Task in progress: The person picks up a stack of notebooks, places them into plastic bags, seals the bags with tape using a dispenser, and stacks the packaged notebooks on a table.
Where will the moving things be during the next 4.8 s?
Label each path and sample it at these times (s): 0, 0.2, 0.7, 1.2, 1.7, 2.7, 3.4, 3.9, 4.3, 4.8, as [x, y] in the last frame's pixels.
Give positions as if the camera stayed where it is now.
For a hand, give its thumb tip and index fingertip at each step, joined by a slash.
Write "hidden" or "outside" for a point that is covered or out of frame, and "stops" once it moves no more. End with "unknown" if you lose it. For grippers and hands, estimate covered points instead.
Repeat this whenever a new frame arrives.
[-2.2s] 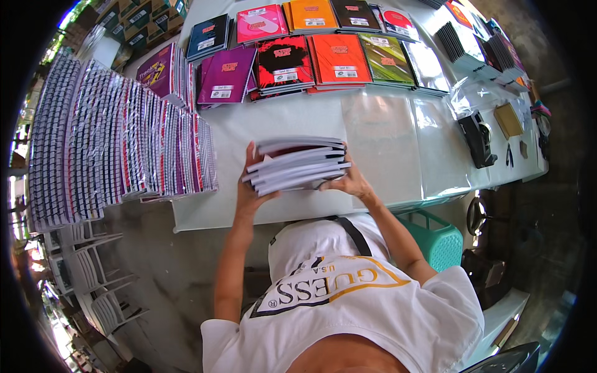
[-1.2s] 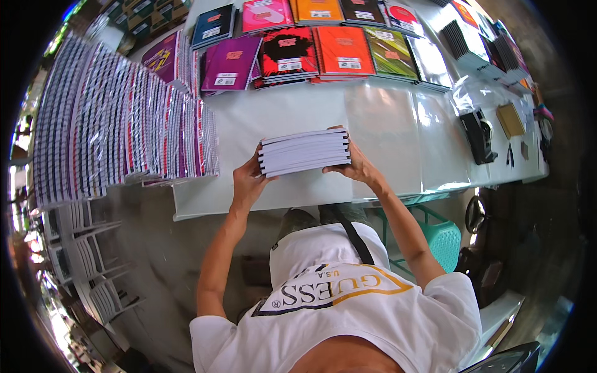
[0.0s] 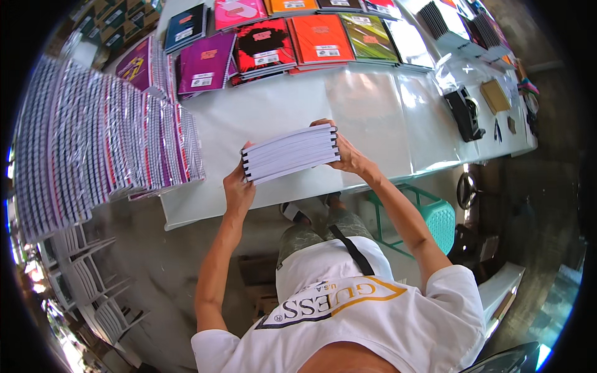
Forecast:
stack of spiral notebooks with dark blue top cover: [290, 153] [289, 153] [395, 120] [393, 124] [388, 125] [391, 125] [402, 124] stops
clear plastic wrapping sheet: [369, 121] [369, 121] [369, 121] [369, 121] [410, 137] [440, 140] [442, 134] [438, 135] [432, 127] [406, 130]
left hand: [260, 170]/[249, 149] [260, 172]/[255, 157] [386, 112]/[376, 101] [381, 117]/[372, 108] [380, 118]/[367, 107] [378, 120]/[367, 101] [441, 140]/[432, 134] [442, 150]/[434, 135] [442, 144]/[438, 129] [399, 155]/[384, 139]
right hand: [312, 170]/[313, 127] [312, 170]/[317, 130] [419, 120]/[412, 114] [420, 125]/[411, 121] [451, 167]/[447, 170] [442, 175]/[447, 172] [454, 162]/[446, 160] [468, 162]/[458, 157] [427, 120]/[423, 105] [443, 121]/[441, 111]

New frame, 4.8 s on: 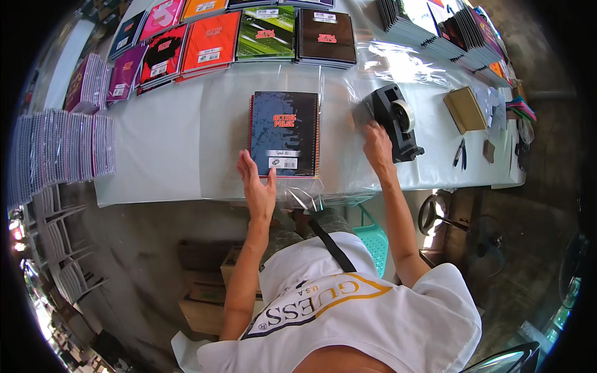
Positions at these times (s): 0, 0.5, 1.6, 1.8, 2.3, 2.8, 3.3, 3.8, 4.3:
clear plastic wrapping sheet: [285, 140] [277, 145] [274, 142] [268, 145] [281, 141] [285, 136] [280, 136] [275, 137] [266, 133]
left hand: [271, 170]/[246, 150] [271, 170]/[251, 151] [251, 174]/[221, 168] [208, 203]/[217, 200] [271, 212]/[277, 197] [270, 141]/[248, 119] [294, 147]/[285, 97] [263, 157]/[289, 121] [245, 184]/[237, 148]
right hand: [364, 132]/[363, 119] [274, 89]/[285, 87] [294, 153]/[290, 145] [283, 158]/[285, 147] [273, 152]/[279, 144] [271, 155]/[288, 139] [282, 154]/[285, 141] stops

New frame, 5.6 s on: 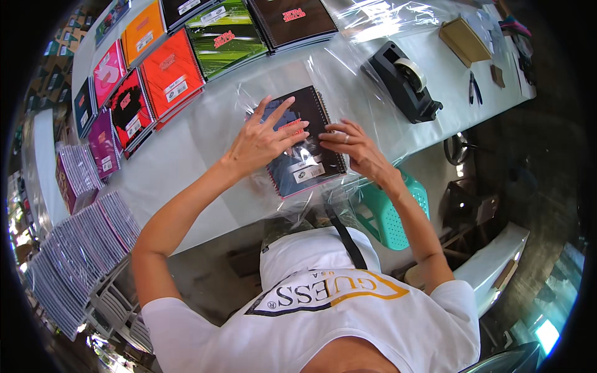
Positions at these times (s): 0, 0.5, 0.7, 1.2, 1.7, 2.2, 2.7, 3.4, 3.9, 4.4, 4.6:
stack of spiral notebooks with dark blue top cover: [298, 141] [295, 143] [296, 143] [298, 144] [302, 144] [298, 144] [303, 142] [301, 140] [303, 164] [301, 173] [291, 178]
clear plastic wrapping sheet: [298, 143] [295, 143] [296, 143] [300, 146] [304, 146] [299, 145] [304, 144] [302, 142] [303, 164] [301, 175] [292, 180]
left hand: [287, 148]/[305, 134] [293, 148]/[312, 133] [297, 142]/[317, 128] [296, 123]/[345, 92] [289, 132]/[340, 86] [296, 131]/[335, 84] [301, 130]/[339, 86] [266, 139]/[244, 127] [294, 204]/[254, 144] [259, 179]/[223, 136] [231, 217]/[202, 180]
right hand: [339, 155]/[317, 145] [334, 171]/[305, 168] [335, 172]/[305, 167] [382, 222]/[367, 220] [434, 104]/[426, 103] [408, 128]/[414, 128] [310, 145]/[319, 135] [317, 146]/[326, 100] [339, 182]/[335, 129] [361, 212]/[350, 162] [333, 202]/[339, 193]

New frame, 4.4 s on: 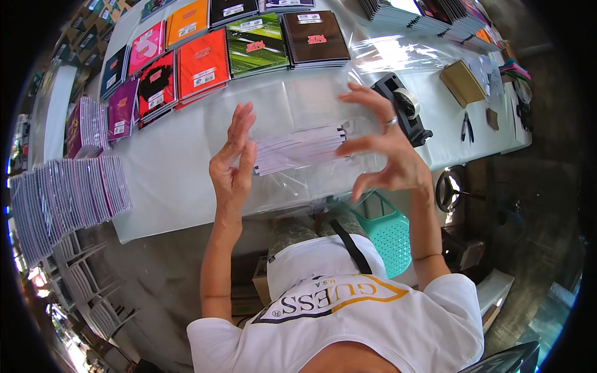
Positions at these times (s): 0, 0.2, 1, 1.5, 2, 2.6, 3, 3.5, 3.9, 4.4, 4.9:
stack of spiral notebooks with dark blue top cover: [298, 149] [290, 151] [300, 150] [299, 149] [299, 151] [298, 148] [298, 147] [296, 141] [294, 140] [296, 144] [304, 139]
left hand: [262, 149]/[241, 109] [228, 177]/[211, 143] [275, 182]/[266, 142] [267, 188]/[252, 152] [280, 170]/[241, 136] [279, 175]/[274, 135] [278, 175]/[277, 139] [276, 159]/[280, 137] [281, 141]/[282, 114] [279, 159]/[290, 125] [268, 156]/[298, 140]
right hand: [347, 194]/[342, 141] [322, 181]/[328, 171] [366, 179]/[345, 118] [319, 193]/[304, 162] [322, 190]/[319, 176] [334, 178]/[326, 144] [334, 180]/[333, 142] [318, 149]/[320, 141] [315, 132]/[316, 118] [320, 133]/[309, 128] [421, 125]/[420, 112]

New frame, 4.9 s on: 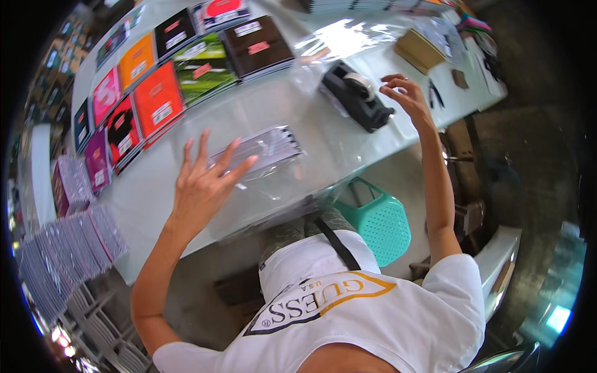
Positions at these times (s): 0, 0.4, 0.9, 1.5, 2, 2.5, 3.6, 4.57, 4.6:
stack of spiral notebooks with dark blue top cover: [254, 154] [246, 154] [252, 154] [251, 153] [242, 160] [234, 163] [205, 184] [218, 174] [221, 172]
clear plastic wrapping sheet: [257, 159] [250, 159] [254, 158] [251, 155] [242, 160] [234, 163] [203, 187] [218, 173] [221, 171]
left hand: [228, 178]/[250, 156] [223, 180]/[243, 162] [228, 179]/[250, 158] [244, 147]/[257, 124] [225, 174]/[254, 113] [223, 193]/[200, 135] [181, 204]/[163, 184] [201, 202]/[193, 175] [202, 203]/[194, 176]
right hand: [376, 105]/[372, 92] [394, 111]/[388, 113] [294, 175]/[298, 180] [249, 183]/[260, 187] [235, 190]/[228, 162] [277, 168]/[265, 134] [214, 189]/[192, 160] [211, 211]/[190, 175] [216, 212]/[193, 176]

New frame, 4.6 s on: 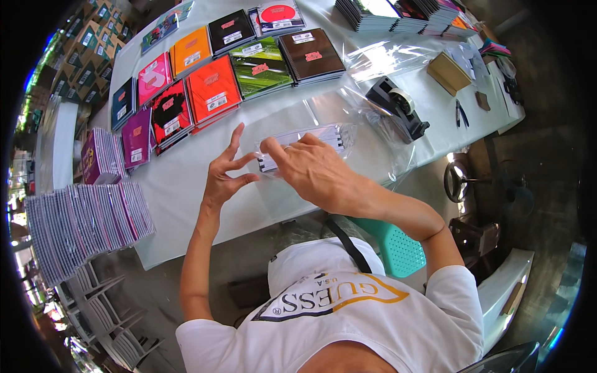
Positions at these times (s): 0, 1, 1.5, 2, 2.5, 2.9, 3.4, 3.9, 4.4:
clear plastic wrapping sheet: [300, 148] [300, 146] [302, 144] [305, 142] [301, 140] [300, 137] [298, 138] [297, 136] [295, 141]
left hand: [259, 184]/[258, 156] [273, 181]/[285, 154] [279, 179]/[283, 153] [279, 180]/[282, 153] [279, 171]/[282, 151] [291, 143]/[290, 102] [269, 179]/[269, 155] [285, 141]/[283, 115] [277, 153]/[284, 142]
right hand: [283, 188]/[268, 151] [350, 156]/[342, 135] [331, 160]/[307, 127] [347, 134]/[325, 125] [323, 164]/[322, 149] [318, 156]/[322, 146] [318, 156]/[323, 146] [312, 137]/[320, 127] [316, 142]/[306, 134]

